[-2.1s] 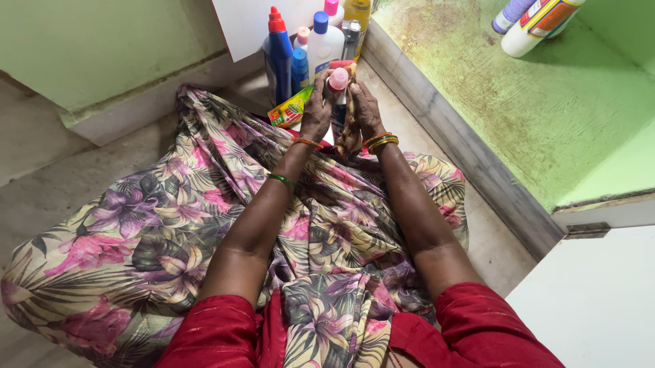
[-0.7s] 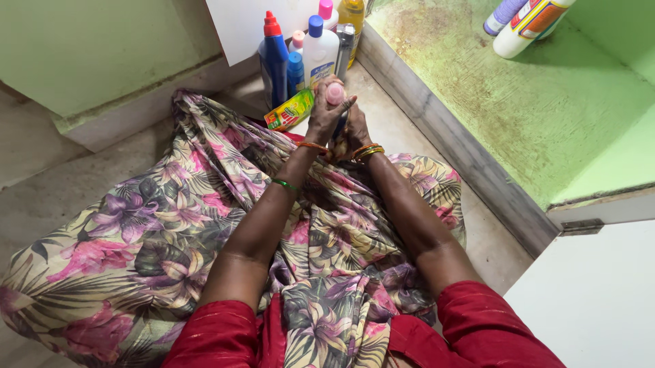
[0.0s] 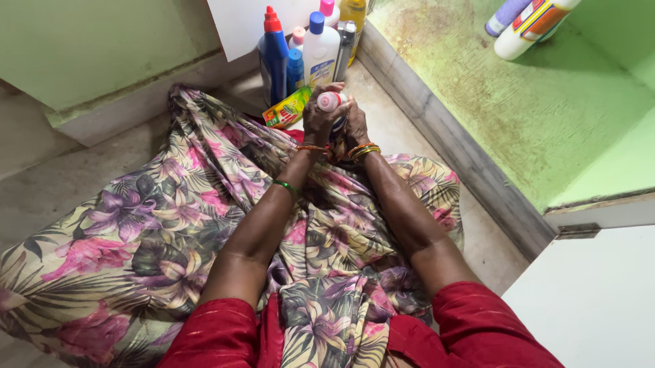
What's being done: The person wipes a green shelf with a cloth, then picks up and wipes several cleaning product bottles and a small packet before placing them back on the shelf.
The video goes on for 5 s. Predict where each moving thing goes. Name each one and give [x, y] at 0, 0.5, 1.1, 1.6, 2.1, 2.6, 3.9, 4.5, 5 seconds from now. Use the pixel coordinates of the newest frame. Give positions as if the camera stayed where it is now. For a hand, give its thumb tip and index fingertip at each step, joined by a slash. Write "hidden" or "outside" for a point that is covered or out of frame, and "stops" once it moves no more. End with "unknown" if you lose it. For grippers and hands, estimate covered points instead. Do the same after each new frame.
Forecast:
white cleaner bottle with navy label and red cap: [336, 112] [335, 104] [324, 100] [319, 117] [327, 103] [338, 102] [339, 110] [337, 110] [325, 115]
red and yellow floral cloth: [339, 143] [353, 138] [361, 117] [385, 153] [335, 80] hidden [336, 134] [342, 110] [338, 122]
left hand: [350, 104]/[339, 89] [337, 81]/[324, 68] [313, 75]/[296, 68] [317, 83]/[299, 74] [337, 84]/[307, 69] [337, 98]/[335, 74] [351, 107]/[337, 87] [342, 92]/[324, 68] [340, 99]/[308, 74]
right hand: [354, 97]/[336, 105] [359, 99]/[344, 101] [362, 109]/[366, 116] [349, 155]/[355, 149] [342, 88]/[343, 73] [349, 93]/[333, 94] [342, 95]/[343, 79] [349, 95]/[334, 101] [349, 92]/[334, 93]

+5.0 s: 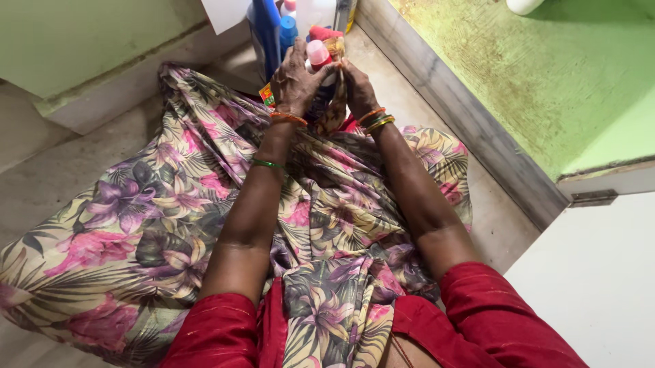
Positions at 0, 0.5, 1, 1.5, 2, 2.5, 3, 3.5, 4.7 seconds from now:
white cleaner bottle with navy label and red cap: [321, 87] [318, 81] [313, 86] [315, 84] [326, 77] [352, 47] [454, 19] [586, 7] outside
red and yellow floral cloth: [336, 94] [327, 88] [325, 110] [327, 120] [329, 113] [332, 121] [360, 101] stops
left hand: [337, 68]/[301, 42] [325, 56]/[292, 43] [313, 93]/[307, 54] [315, 98]/[304, 56] [322, 89]/[307, 45] [343, 62]/[316, 17] [436, 35]/outside [556, 34]/outside [557, 30]/outside
right hand: [347, 60]/[331, 61] [330, 91]/[330, 65] [325, 111]/[323, 100] [324, 115]/[320, 107] [321, 110]/[323, 108] [327, 121]/[328, 117] [427, 49]/[451, 19] [528, 48]/[556, 29] [574, 26]/[593, 14]

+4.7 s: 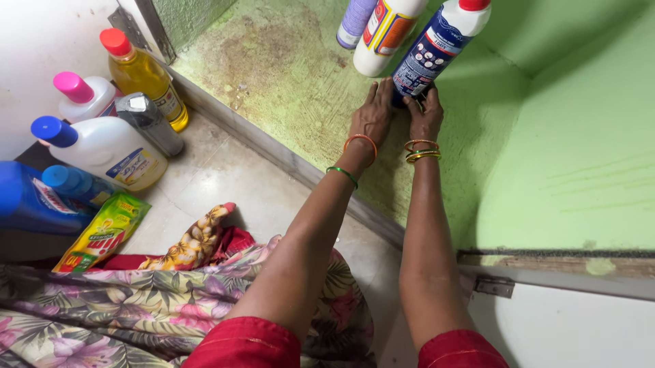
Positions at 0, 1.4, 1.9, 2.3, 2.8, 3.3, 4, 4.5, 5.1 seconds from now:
white cleaner bottle with navy label and red cap: [430, 53] [423, 50] [416, 36] stops
left hand: [389, 108]/[387, 75] [397, 122]/[390, 87] [396, 115]/[391, 91] [394, 113]/[392, 91] [376, 154]/[378, 130] [351, 178]/[354, 150] [278, 195]/[267, 164] [78, 246]/[49, 224] [84, 267]/[67, 259]
right hand: [405, 98]/[419, 83] [401, 85]/[427, 71] [393, 140]/[401, 116] [391, 135]/[399, 112] [386, 130]/[397, 116] [365, 149]/[382, 127] [292, 177]/[309, 146] [76, 245]/[50, 219] [98, 259]/[89, 259]

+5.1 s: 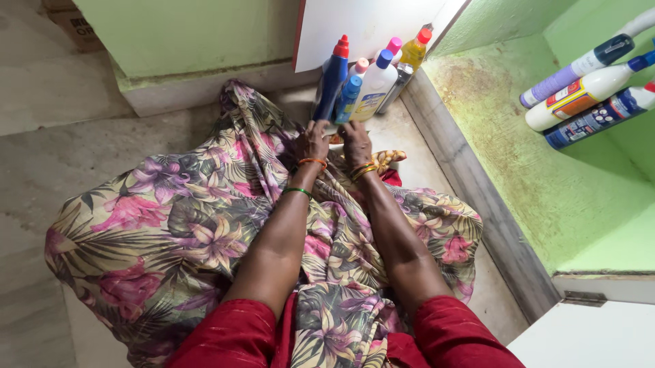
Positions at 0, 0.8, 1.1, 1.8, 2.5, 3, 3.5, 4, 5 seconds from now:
red and yellow floral cloth: [385, 160] [385, 160] [390, 169] [373, 112] [367, 142] [370, 141] [354, 134] [358, 134] [372, 129]
yellow-green Vim pouch: [332, 134] [340, 130] [338, 116] [350, 111] [352, 115] [343, 102] [342, 94] [346, 94] [361, 112]
left hand: [327, 136]/[327, 125] [341, 124]/[339, 124] [321, 111]/[329, 105] [346, 120]/[363, 122] [332, 106]/[348, 99] [341, 106]/[323, 102] [328, 100]/[359, 99] [337, 101]/[359, 98] [354, 113]/[373, 109]
right hand: [342, 135]/[341, 131] [358, 135]/[367, 124] [358, 177]/[369, 167] [362, 121]/[365, 100] [374, 122]/[362, 117] [373, 125]/[374, 121] [352, 135]/[345, 114] [352, 130]/[356, 116] [367, 125]/[376, 101]

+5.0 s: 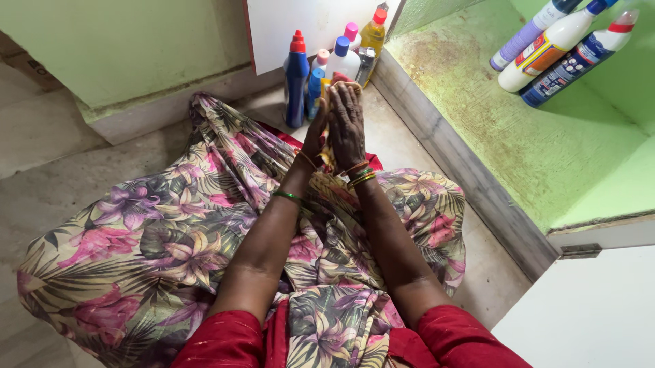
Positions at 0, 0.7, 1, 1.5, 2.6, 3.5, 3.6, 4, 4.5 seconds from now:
red and yellow floral cloth: [335, 118] [358, 130] [356, 129] [354, 138] [336, 139] [336, 138] [332, 138] [334, 134] [344, 144]
yellow-green Vim pouch: [325, 102] [342, 116] [339, 116] [332, 114] [331, 105] [324, 103] [321, 99] [325, 101] [321, 104]
left hand: [318, 105]/[338, 97] [338, 115]/[333, 99] [332, 107]/[333, 102] [320, 102]/[321, 97] [324, 109]/[341, 109] [306, 99]/[336, 95] [305, 102]/[329, 92] [313, 102]/[333, 92] [308, 101]/[313, 81]
right hand: [331, 114]/[335, 89] [364, 112]/[363, 105] [364, 112]/[361, 104] [355, 112]/[350, 104] [339, 116]/[345, 97] [338, 121]/[344, 102] [335, 123]/[339, 103] [340, 119]/[344, 103] [340, 129]/[328, 125]

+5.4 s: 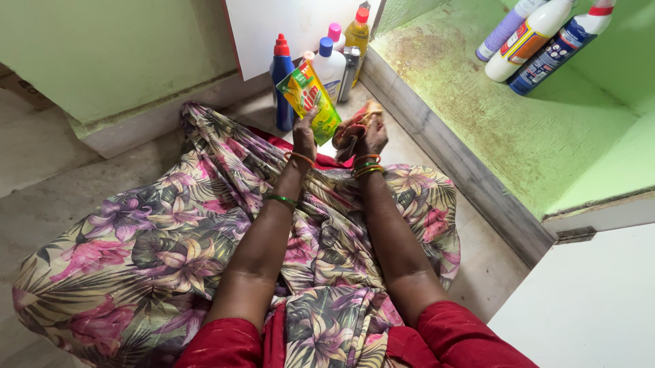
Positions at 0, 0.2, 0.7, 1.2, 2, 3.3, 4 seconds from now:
red and yellow floral cloth: [355, 130] [347, 122] [329, 106] [330, 126] [325, 134] [338, 133] [351, 128]
yellow-green Vim pouch: [310, 102] [315, 106] [317, 98] [319, 104] [299, 97] [329, 108] [323, 101]
left hand: [311, 108]/[319, 102] [303, 107]/[313, 97] [313, 108]/[336, 101] [309, 110]/[331, 103] [300, 103]/[288, 91] [321, 109]/[335, 101] [310, 105]/[310, 97]
right hand: [374, 111]/[371, 110] [359, 111]/[359, 100] [326, 113]/[332, 90] [334, 116]/[334, 106] [326, 121]/[327, 114] [346, 110]/[337, 106] [370, 106]/[366, 102]

